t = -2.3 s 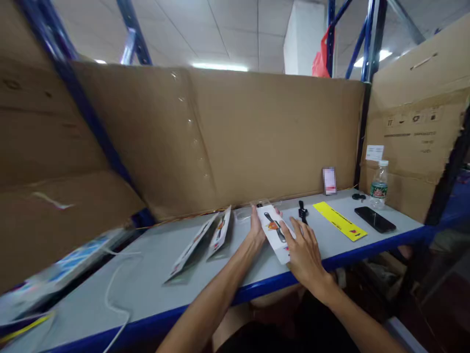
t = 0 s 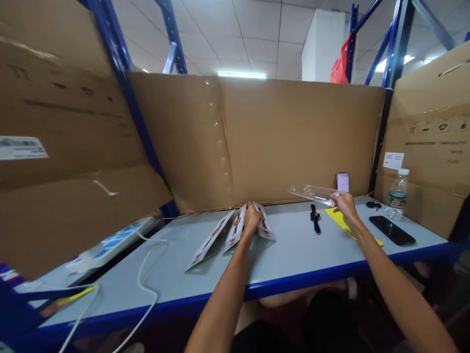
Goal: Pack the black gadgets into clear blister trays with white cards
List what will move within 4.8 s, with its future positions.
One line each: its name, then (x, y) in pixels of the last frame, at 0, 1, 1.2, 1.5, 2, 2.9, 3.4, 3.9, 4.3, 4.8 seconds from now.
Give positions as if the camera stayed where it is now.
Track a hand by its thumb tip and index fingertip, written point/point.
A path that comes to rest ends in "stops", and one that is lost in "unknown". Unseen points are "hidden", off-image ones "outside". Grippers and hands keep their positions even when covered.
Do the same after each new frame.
clear blister tray: (314, 194) (275, 207) (278, 207) (283, 208) (284, 210) (285, 211) (292, 217) (289, 228) (276, 219) (278, 219)
black gadget: (315, 218) (314, 216) (313, 215) (317, 216) (297, 217) (321, 204) (304, 223) (288, 226) (274, 218) (276, 219)
white printed card with yellow back: (351, 225) (351, 225) (351, 225) (351, 225) (351, 225) (351, 225) (351, 225) (351, 225) (348, 225) (359, 236)
right hand: (329, 195)/(330, 197) (315, 228)/(320, 224) (315, 227)/(314, 225) (324, 220)/(322, 227) (308, 228)/(306, 239) (327, 222)/(327, 235) (315, 205)/(323, 213) (312, 196)/(311, 197) (358, 242)/(368, 238) (372, 252)/(366, 243)

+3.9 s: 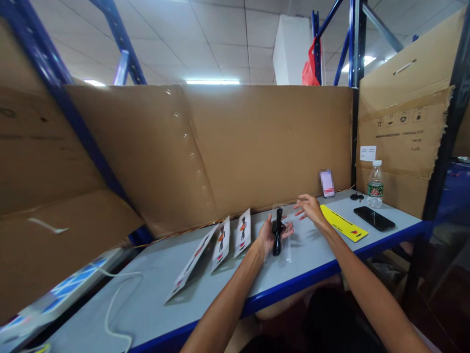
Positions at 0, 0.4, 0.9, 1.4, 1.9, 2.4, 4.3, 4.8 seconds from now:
clear blister tray: (280, 232) (265, 225) (268, 225) (268, 226) (269, 228) (268, 225) hidden hidden
black gadget: (278, 230) (263, 225) (265, 225) (265, 225) (267, 227) (267, 224) hidden hidden
white printed card with yellow back: (343, 223) (333, 220) (341, 230) (309, 288) (312, 285) (295, 269) (272, 216) (274, 217)
left hand: (272, 213)/(284, 214) (252, 213)/(264, 210) (253, 212)/(264, 210) (255, 212)/(265, 211) (258, 213)/(267, 212) (263, 214)/(271, 214) (270, 211)/(272, 210) (265, 210)/(265, 208)
right hand: (297, 197)/(297, 198) (347, 234)/(355, 228) (358, 242)/(352, 234) (344, 335)/(318, 322) (359, 324)/(327, 313) (324, 298)/(299, 286) (281, 229)/(276, 220) (287, 213)/(288, 215)

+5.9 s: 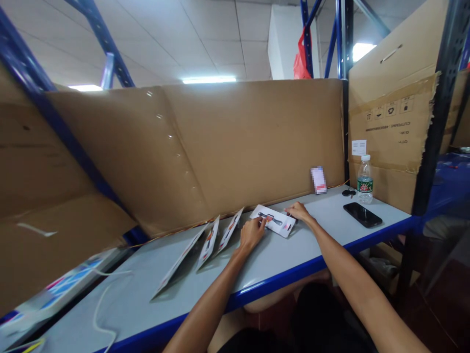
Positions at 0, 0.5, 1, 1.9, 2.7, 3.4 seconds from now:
blister pack with white printed card: (230, 230) (230, 230) (230, 230) (230, 230) (228, 233) (239, 220)
white printed card with yellow back: (274, 221) (269, 214) (275, 216) (283, 221) (287, 219) (285, 223)
left hand: (267, 220)/(264, 219) (248, 207)/(249, 203) (271, 220)/(267, 224) (267, 212)/(269, 213) (255, 220)/(250, 214) (249, 223)/(243, 220)
right hand: (284, 210)/(288, 214) (286, 198)/(286, 211) (284, 203)/(289, 210) (290, 203)/(295, 205) (291, 207)/(295, 209) (285, 219)/(291, 216)

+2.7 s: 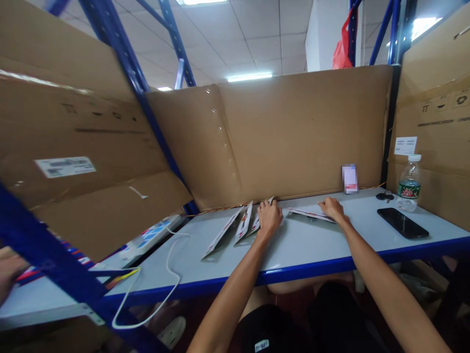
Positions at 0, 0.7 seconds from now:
blister pack with white printed card: (260, 218) (271, 208)
right hand: (318, 203)/(321, 207) (311, 214)/(317, 212)

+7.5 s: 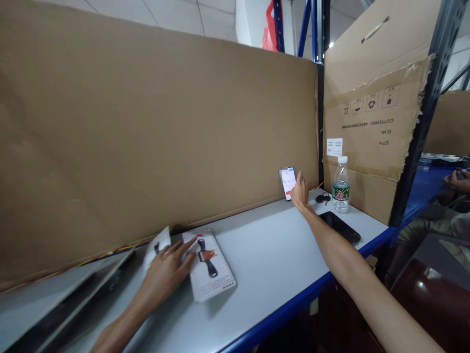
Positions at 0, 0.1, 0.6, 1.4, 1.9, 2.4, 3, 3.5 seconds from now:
blister pack with white printed card: hidden (155, 251) (152, 255) (155, 258) (158, 257) (154, 260) (158, 258) (168, 255)
white printed card with yellow back: (209, 263) (209, 263) (211, 259) (225, 236) (229, 237) (225, 238) (228, 236) (230, 237)
right hand: (296, 187)/(299, 169) (289, 184)/(289, 166) (197, 260)/(205, 250) (232, 225)/(238, 214) (235, 231)/(241, 219) (224, 231)/(237, 214) (227, 231)/(238, 216) (226, 234)/(242, 224)

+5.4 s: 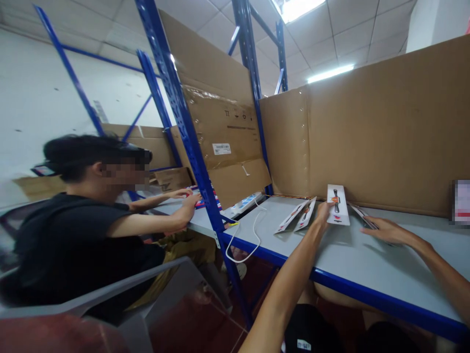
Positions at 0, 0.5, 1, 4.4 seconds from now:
blister pack with white printed card: (337, 204) (329, 197) (338, 199) (319, 217)
white printed card with yellow back: (366, 220) (366, 220) (370, 220) (339, 212)
left hand: (337, 200)/(338, 201) (323, 193)/(336, 191) (330, 191)/(344, 191) (335, 202)/(341, 204)
right hand: (362, 227)/(359, 218) (365, 229)/(365, 226) (363, 212)/(360, 218) (343, 228)/(345, 227)

